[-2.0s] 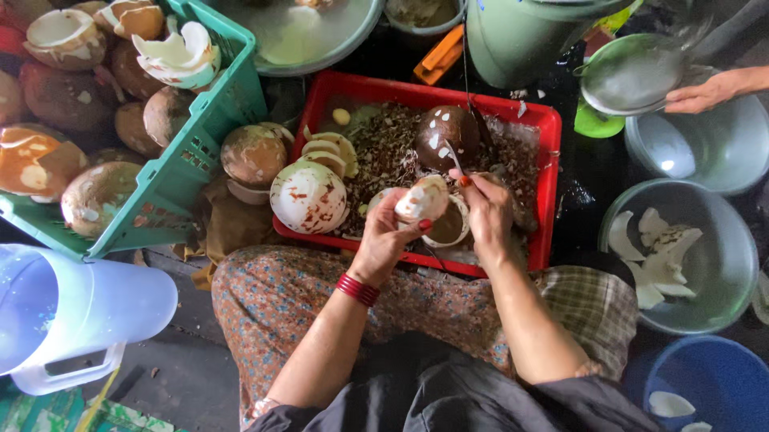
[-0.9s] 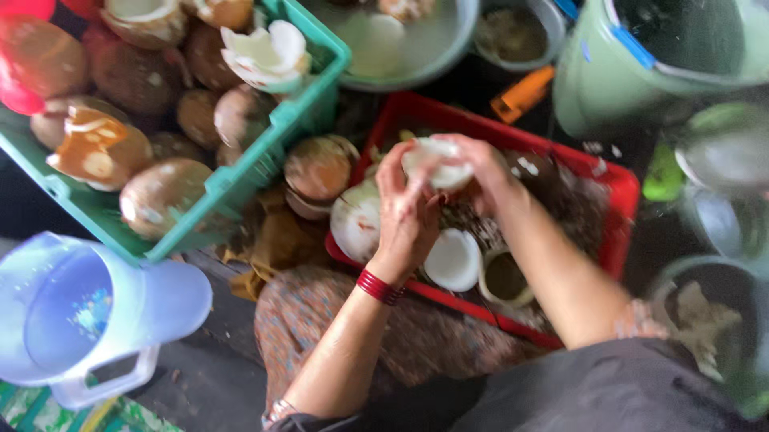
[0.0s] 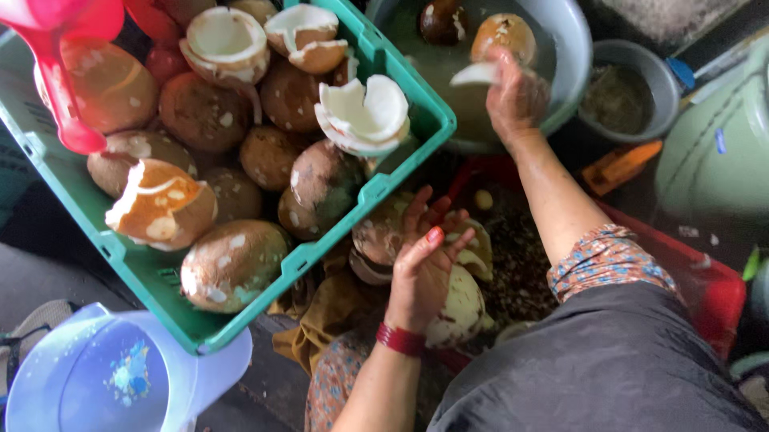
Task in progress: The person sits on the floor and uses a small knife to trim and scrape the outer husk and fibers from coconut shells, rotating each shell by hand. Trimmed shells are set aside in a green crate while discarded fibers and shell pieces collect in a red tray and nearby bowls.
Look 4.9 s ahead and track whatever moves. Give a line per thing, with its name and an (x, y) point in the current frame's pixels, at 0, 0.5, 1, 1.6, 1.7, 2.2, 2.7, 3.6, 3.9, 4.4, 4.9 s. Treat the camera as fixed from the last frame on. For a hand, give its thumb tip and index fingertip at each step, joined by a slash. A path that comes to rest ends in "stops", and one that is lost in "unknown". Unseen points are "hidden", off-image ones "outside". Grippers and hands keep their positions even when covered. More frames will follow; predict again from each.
white peeled coconut flesh: (477, 76) (520, 227) (516, 287) (519, 284) (526, 281) (527, 290) (554, 320) (518, 265) (479, 261) (478, 171) (478, 84)
large cleaver knife: hidden hidden (630, 337) (688, 287) (621, 279) (553, 275) hidden hidden hidden hidden hidden
left hand: (436, 236)/(428, 189) (491, 245)/(482, 217) (490, 275)/(492, 267) (488, 273)/(481, 262) (494, 266)/(479, 258) (493, 272)/(483, 257) (518, 295)/(508, 287) (462, 250)/(470, 242) (441, 249)/(453, 223) (456, 252)/(436, 223) (453, 244)/(437, 219)
right hand: (499, 79)/(484, 56) (524, 223)/(516, 202) (644, 319)/(641, 307) (641, 349)/(652, 326) (602, 356)/(610, 332) (566, 350)/(564, 329) (560, 312)/(557, 287) (579, 243)/(556, 231) (497, 247)/(484, 216) (490, 109)/(488, 101) (492, 89)/(474, 79)

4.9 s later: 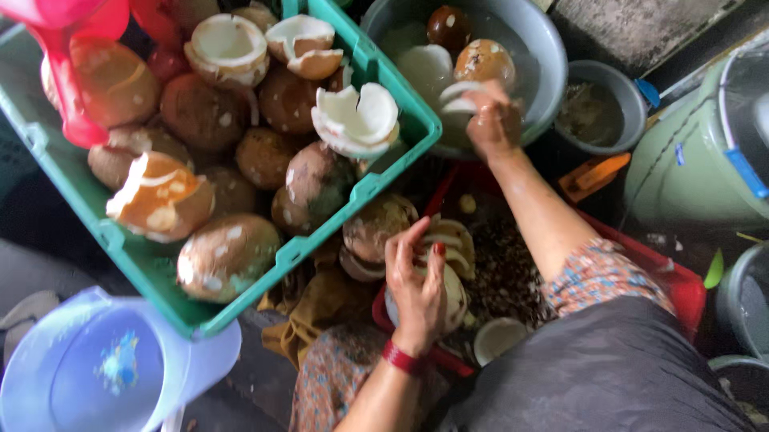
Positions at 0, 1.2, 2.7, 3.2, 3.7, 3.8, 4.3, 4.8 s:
white peeled coconut flesh: (464, 97) outside outside stops
brown-skinned coconut piece: (499, 341) (499, 341) (505, 294) (546, 338) (540, 333) (541, 333) (548, 333) (548, 343)
small peeling knife: hidden hidden (542, 299) (565, 298) (592, 296) (568, 317) (587, 313) (533, 323)
left hand: (438, 245)/(424, 221) (374, 222)/(374, 209) (481, 301)/(489, 283) (548, 354)/(543, 326) (544, 357)/(538, 320) (550, 359)/(542, 318) (555, 359)/(553, 330) (552, 362)/(558, 332)
right hand: (478, 102)/(461, 93) outside (545, 332)/(546, 314) (546, 320)/(555, 314) (590, 333)/(587, 312) (569, 334)/(576, 316) (574, 340)/(572, 317) (557, 348)/(560, 325)

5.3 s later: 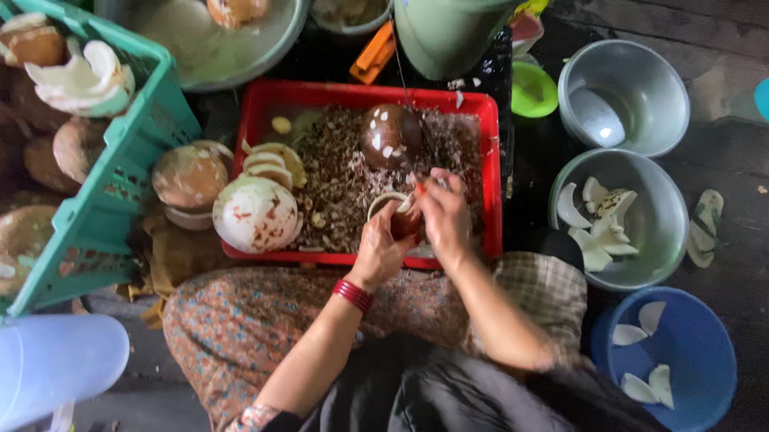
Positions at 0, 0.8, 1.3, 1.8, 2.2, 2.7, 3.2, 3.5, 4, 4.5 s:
brown-skinned coconut piece: (406, 220) (397, 208) (392, 203) (387, 204) (391, 203) (384, 209) (389, 206) (389, 206) (380, 209) (390, 212)
small peeling knife: (412, 192) (411, 166) hidden hidden hidden hidden hidden hidden hidden hidden
left hand: (421, 233)/(417, 206) (411, 231)/(405, 209) (412, 230)/(402, 199) (403, 230)/(401, 207) (408, 230)/(406, 200) (394, 223)/(391, 198) (395, 227)/(392, 204) (398, 233)/(398, 204) (406, 228)/(402, 207) (411, 232)/(406, 214)
right hand: (420, 192)/(414, 184) (416, 189)/(407, 184) (411, 193)/(416, 179) (396, 210)/(395, 196) (401, 196)/(406, 189) (403, 196)/(408, 194) (398, 197)/(397, 197) (405, 191)/(402, 198) (399, 200)/(398, 191) (405, 194)/(404, 180)

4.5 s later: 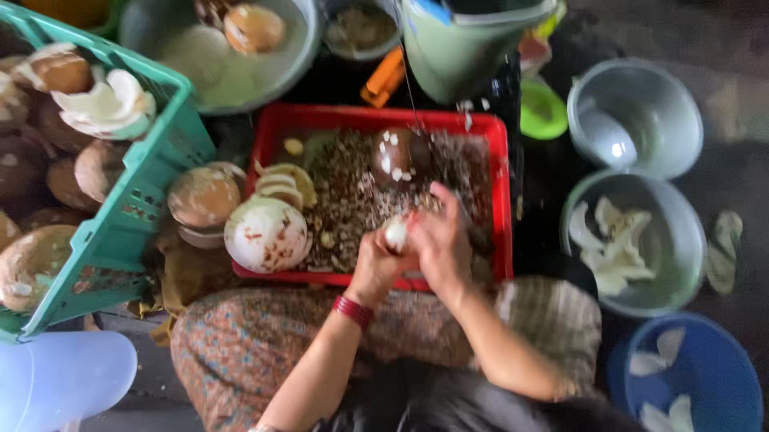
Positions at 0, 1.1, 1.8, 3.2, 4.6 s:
small peeling knife: hidden (380, 215) hidden (415, 185) (398, 189)
right hand: (414, 215)/(412, 202) (403, 220)/(399, 202) (421, 214)/(417, 217) (429, 208)/(419, 201) (408, 214)/(396, 208)

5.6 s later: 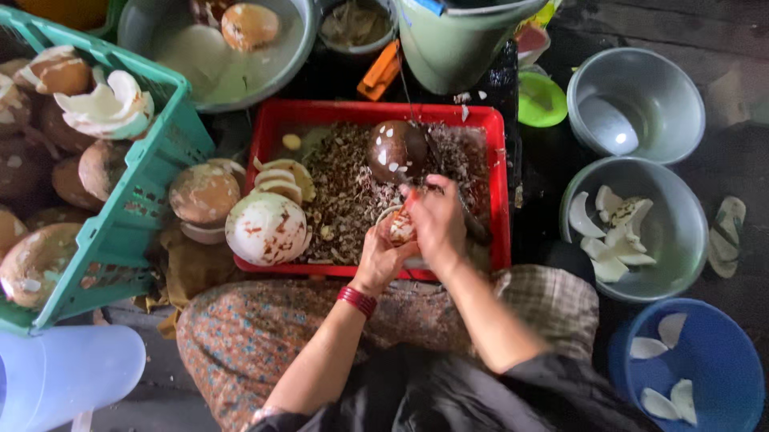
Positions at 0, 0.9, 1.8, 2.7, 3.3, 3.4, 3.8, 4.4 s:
small peeling knife: hidden (386, 204) (413, 175) (369, 217) (397, 193) (402, 188) (417, 175) (411, 182)
left hand: (420, 244)/(419, 228) (404, 230)/(412, 228) (421, 242)/(420, 220) (404, 240)/(404, 209) (408, 239)/(409, 214) (413, 238)/(413, 216) (427, 247)/(415, 208) (407, 230)/(421, 221)
right hand: (409, 200)/(408, 217) (407, 214)/(412, 205) (421, 200)/(408, 194) (392, 220)/(391, 205) (406, 201)/(409, 197) (401, 205)/(402, 200) (424, 205)/(413, 190) (411, 195)/(412, 206)

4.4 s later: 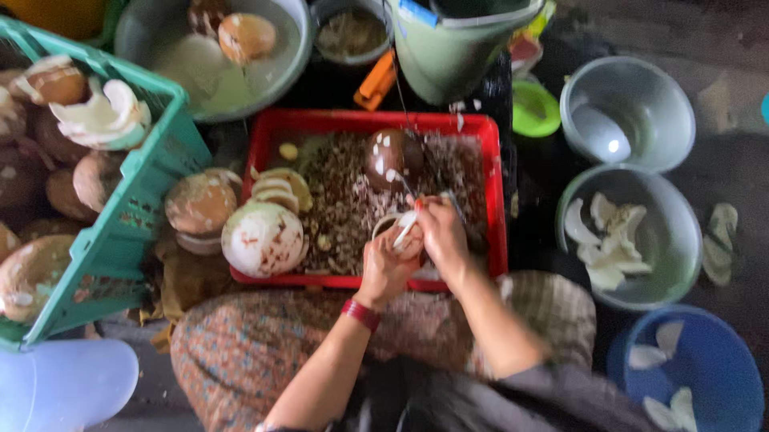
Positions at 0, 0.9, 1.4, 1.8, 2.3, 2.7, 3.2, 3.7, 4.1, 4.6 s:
brown-skinned coconut piece: (406, 234) (397, 232) (403, 235) (401, 230) (398, 232) (406, 233) (406, 234) (409, 238) (396, 227) (386, 231)
left hand: (404, 239)/(418, 229) (421, 249)/(412, 221) (414, 258)/(416, 235) (405, 240)/(415, 223) (410, 244)/(413, 237) (422, 253)/(413, 222) (406, 245)/(414, 225) (415, 251)/(414, 249) (408, 245)/(399, 220) (411, 242)/(408, 221)
right hand: (408, 203)/(409, 214) (411, 214)/(404, 214) (414, 210)/(404, 209) (411, 215)/(406, 202) (413, 216)/(420, 197) (426, 198)/(410, 191) (407, 217)/(406, 212) (406, 212)/(402, 222) (409, 203)/(402, 202) (401, 224)/(393, 207)

